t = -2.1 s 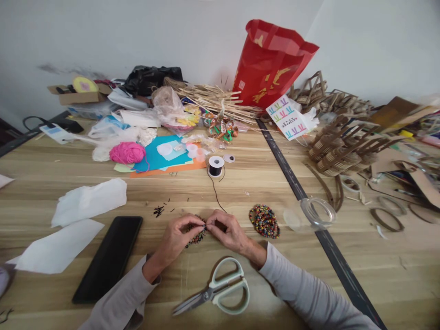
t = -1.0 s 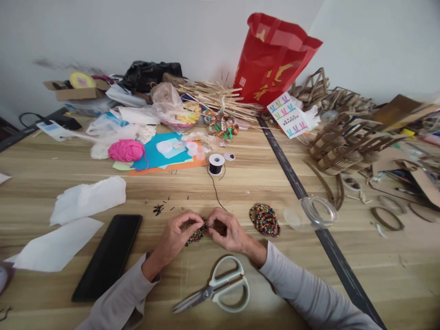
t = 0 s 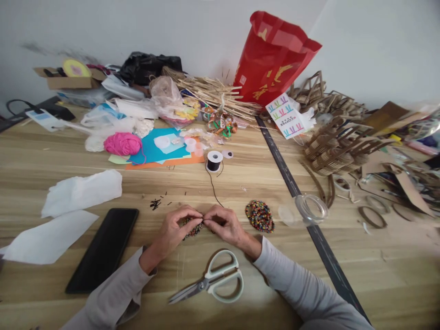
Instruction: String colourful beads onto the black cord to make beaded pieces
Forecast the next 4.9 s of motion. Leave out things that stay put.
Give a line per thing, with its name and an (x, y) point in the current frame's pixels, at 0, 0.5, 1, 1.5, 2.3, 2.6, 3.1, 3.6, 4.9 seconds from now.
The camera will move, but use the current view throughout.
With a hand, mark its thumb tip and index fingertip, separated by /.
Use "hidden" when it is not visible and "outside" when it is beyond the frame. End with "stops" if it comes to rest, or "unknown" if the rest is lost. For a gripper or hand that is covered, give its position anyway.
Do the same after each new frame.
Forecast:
left hand: (200, 220)/(202, 220) (201, 220)/(201, 225) (202, 225)/(202, 228) (201, 227)/(201, 230) (196, 218)/(197, 223) (185, 232)/(187, 235) (182, 232)/(181, 239) (189, 229)/(187, 233) (203, 220)/(205, 224)
right hand: (204, 222)/(203, 223) (204, 223)/(203, 224) (209, 215)/(210, 218) stops

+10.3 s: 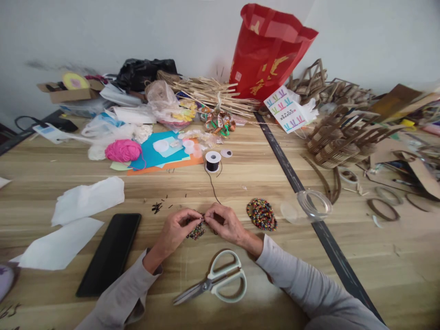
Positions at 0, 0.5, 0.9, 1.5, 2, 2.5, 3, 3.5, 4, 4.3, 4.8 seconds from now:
right hand: (206, 218)/(206, 221) (206, 218)/(206, 222) (206, 219)/(206, 222) (205, 219)/(205, 223) (205, 219)/(205, 222) (203, 223)/(207, 223) (203, 223)/(203, 221) (213, 218)/(213, 219) (203, 230)/(207, 225) (205, 225)/(208, 224) (214, 225)/(216, 221)

